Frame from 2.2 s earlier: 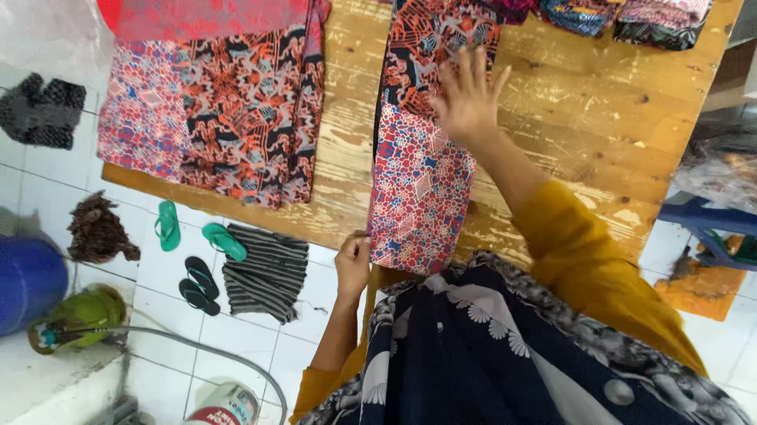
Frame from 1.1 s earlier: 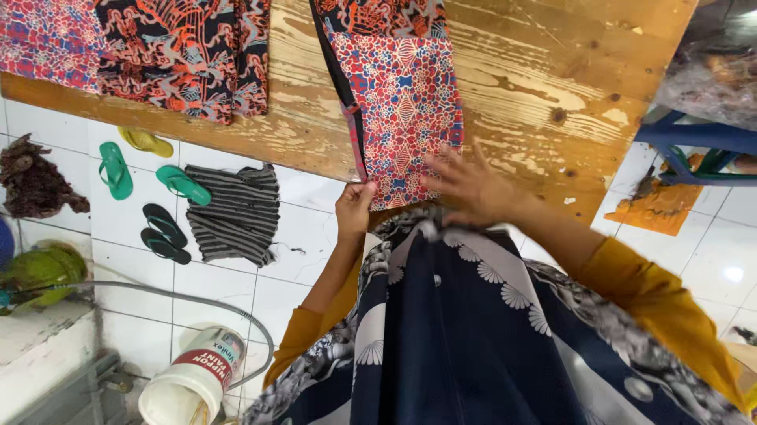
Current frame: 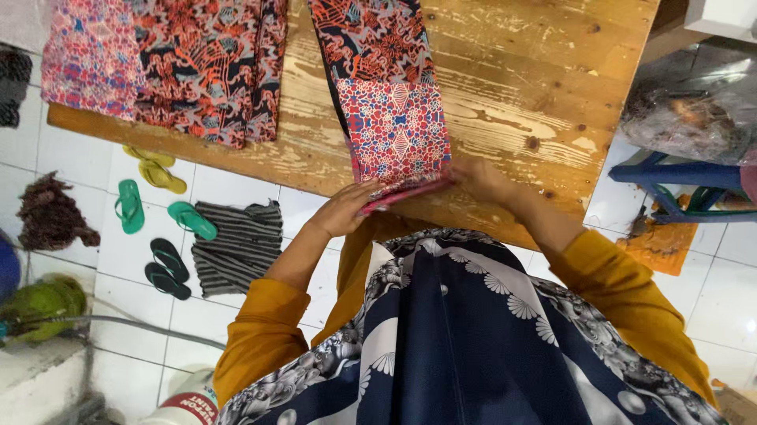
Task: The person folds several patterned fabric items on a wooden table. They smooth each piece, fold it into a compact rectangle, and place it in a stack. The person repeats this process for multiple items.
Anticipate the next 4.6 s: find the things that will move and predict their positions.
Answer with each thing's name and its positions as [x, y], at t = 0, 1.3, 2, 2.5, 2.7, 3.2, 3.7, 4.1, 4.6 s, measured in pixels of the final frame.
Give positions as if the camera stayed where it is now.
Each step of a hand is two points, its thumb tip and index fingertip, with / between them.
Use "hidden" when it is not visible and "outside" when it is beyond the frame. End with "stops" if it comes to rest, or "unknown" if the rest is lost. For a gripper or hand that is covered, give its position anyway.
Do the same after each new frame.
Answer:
pink and orange patchwork batik tote bag: [384, 94] [368, 93] [351, 88] [360, 105] [357, 109] [375, 103] [395, 135] [393, 154] [383, 161]
left hand: [360, 209]/[375, 192] [359, 167]/[357, 176] [354, 171]/[349, 165] [348, 176]/[350, 175] [347, 172]/[345, 171] [385, 173]/[383, 151] [389, 185]/[402, 122] [391, 189]/[395, 134] [367, 176]/[375, 144]
right hand: [449, 179]/[443, 176] [426, 179]/[417, 151] [412, 136]/[412, 115] [413, 132]/[428, 109] [405, 161]/[399, 136] [415, 184]/[405, 150] [403, 80]/[396, 57] [421, 125]/[414, 118] [407, 165]/[401, 147]

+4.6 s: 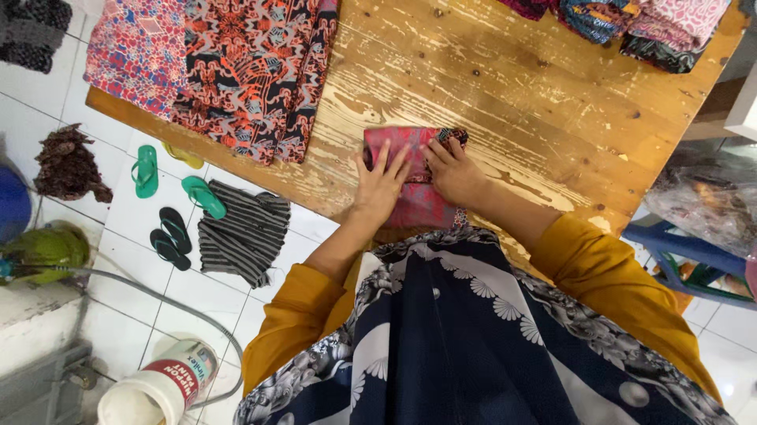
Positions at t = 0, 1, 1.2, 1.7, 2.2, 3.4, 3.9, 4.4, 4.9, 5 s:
pink and orange patchwork batik tote bag: [415, 176] [430, 205] [433, 205] [437, 208] [426, 209] [480, 194] [480, 229] [494, 239] [482, 234] [477, 227]
left hand: [397, 188]/[411, 160] [401, 205]/[400, 200] [396, 210]/[388, 200] [388, 228]/[389, 218] [406, 222]/[395, 210] [428, 204]/[435, 187] [447, 240]/[439, 223] [473, 236]/[463, 227] [457, 220]/[449, 205] [456, 202]/[447, 194]
right hand: [437, 183]/[434, 164] [455, 241]/[447, 213] [459, 242]/[451, 218] [463, 236]/[459, 211] [458, 241]/[451, 213] [500, 211]/[508, 198] [519, 226]/[516, 211] [517, 243]/[520, 227] [514, 232]/[514, 218] [513, 225]/[513, 217]

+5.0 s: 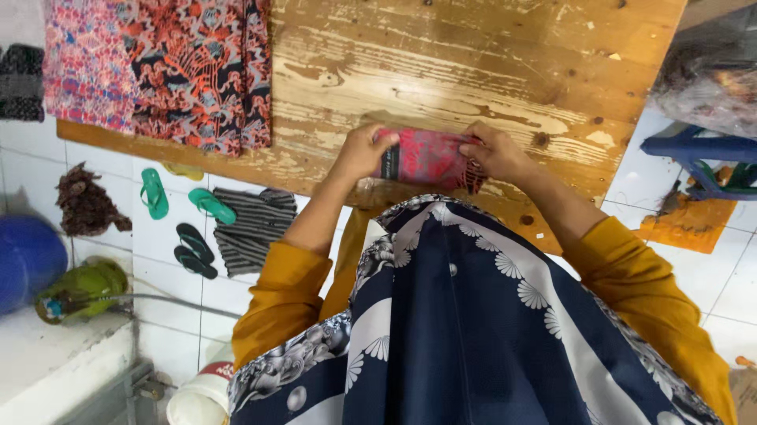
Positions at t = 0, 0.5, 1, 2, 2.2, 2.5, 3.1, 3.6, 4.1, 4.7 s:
pink and orange patchwork batik tote bag: [428, 159] [429, 158] [429, 142] [416, 166] [414, 157] [422, 157] [421, 133] [415, 76] [403, 114] [405, 96]
left hand: [399, 138]/[392, 133] [401, 123]/[402, 121] [426, 125]/[428, 102] [401, 124]/[392, 105] [403, 135]/[401, 126] [406, 134]/[406, 124] [411, 77]/[417, 78] [418, 117]/[391, 73] [395, 88]/[373, 55] [402, 80]/[375, 37]
right hand: [464, 149]/[465, 140] [457, 145]/[458, 132] [442, 131]/[445, 121] [429, 157]/[427, 129] [427, 158]/[423, 129] [430, 160]/[417, 124] [431, 127]/[423, 117] [426, 62]/[420, 60] [407, 83]/[413, 69] [406, 73]/[408, 58]

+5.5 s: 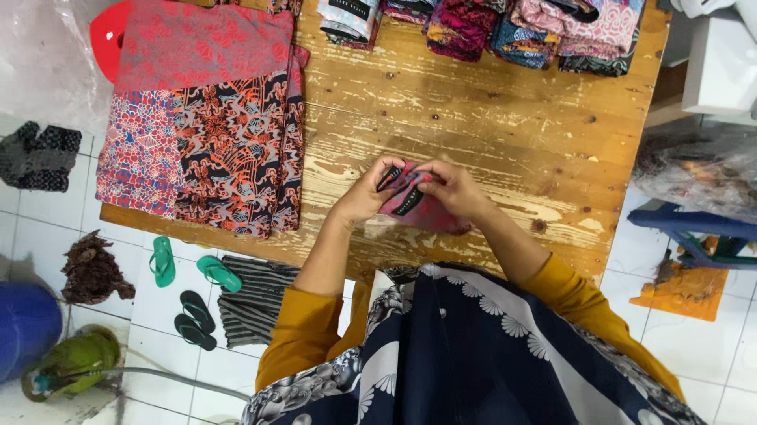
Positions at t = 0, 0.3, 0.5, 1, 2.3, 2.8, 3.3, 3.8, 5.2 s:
pink and orange patchwork batik tote bag: [422, 201] [429, 204] [426, 205] [427, 202] [476, 161] outside outside [459, 95] [441, 58]
left hand: [397, 190]/[400, 165] [397, 192]/[403, 165] [405, 192]/[403, 153] [388, 169]/[387, 161] [455, 105]/[457, 97] outside outside [443, 139]/[414, 100] [397, 88]/[381, 55]
right hand: [419, 190]/[415, 175] [417, 183]/[414, 170] [410, 182]/[407, 171] [453, 197]/[450, 193] [482, 184]/[467, 161] outside outside [440, 75]/[434, 55] [448, 114]/[452, 68]

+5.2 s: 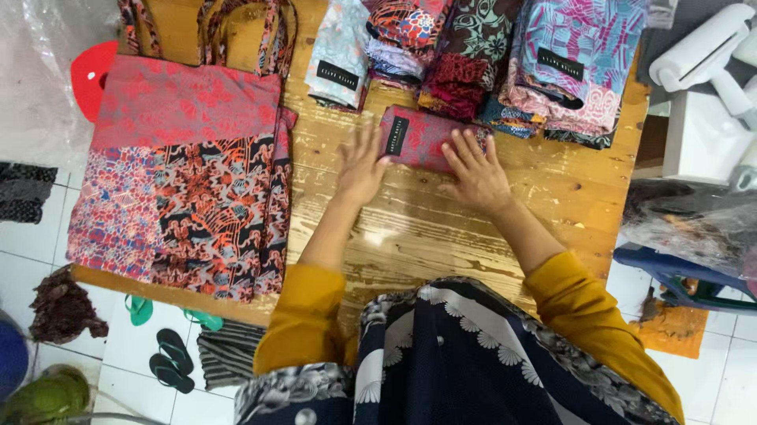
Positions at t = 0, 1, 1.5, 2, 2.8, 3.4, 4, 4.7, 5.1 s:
pink and orange patchwork batik tote bag: [434, 142] [456, 126] stops
pink and orange patchwork batik tote bag: [175, 171] [156, 167] [157, 176] [131, 197] [42, 190] [309, 252] [372, 306] [414, 277] [419, 286]
left hand: [390, 159]/[375, 126] [260, 255]/[257, 245] [266, 259]/[275, 258] [264, 244]/[279, 249] [168, 231]/[210, 236] [259, 287]/[246, 269] [301, 172]/[273, 147] [301, 210]/[321, 202] [333, 218]/[328, 196]
right hand: [439, 190]/[444, 147] [299, 146]/[310, 147] [300, 161]/[314, 175] [267, 156]/[289, 162] [232, 179]/[236, 163] [483, 298]/[485, 295] [420, 179]/[435, 165] [513, 278]/[506, 256] [516, 226]/[523, 224]

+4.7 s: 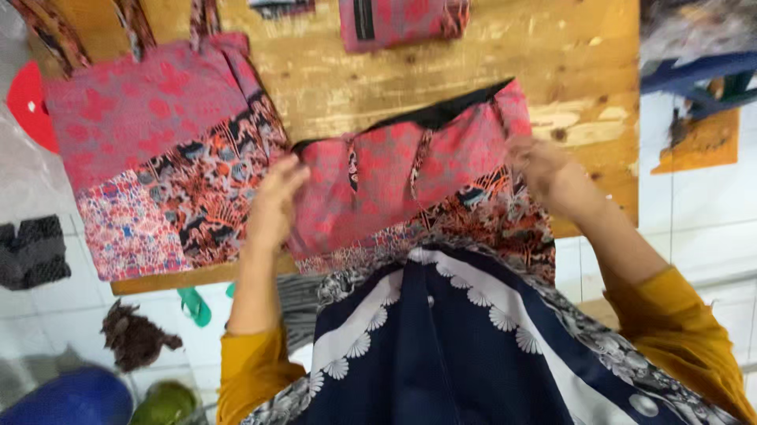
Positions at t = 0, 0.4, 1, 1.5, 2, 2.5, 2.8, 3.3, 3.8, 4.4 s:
pink and orange patchwork batik tote bag: [420, 195] [424, 212] [484, 179] [470, 176] [483, 190] [467, 149] [464, 141] [464, 145] [462, 127] [476, 126]
left hand: [288, 191]/[304, 175] [326, 190]/[312, 169] [404, 173]/[396, 141] [371, 266]/[349, 264] [355, 267]/[360, 258] [338, 166]/[348, 161] [345, 153]/[355, 158] [352, 179]/[335, 170] [324, 109]/[315, 106] [367, 98]/[354, 66]
right hand: [525, 175]/[510, 156] [510, 126]/[516, 122] [507, 159]/[517, 128] [581, 250]/[566, 231] [628, 196]/[625, 191] [592, 88]/[593, 88] [587, 75]/[593, 73] [577, 96]/[581, 86] [586, 67]/[589, 66] [577, 74]/[589, 47]

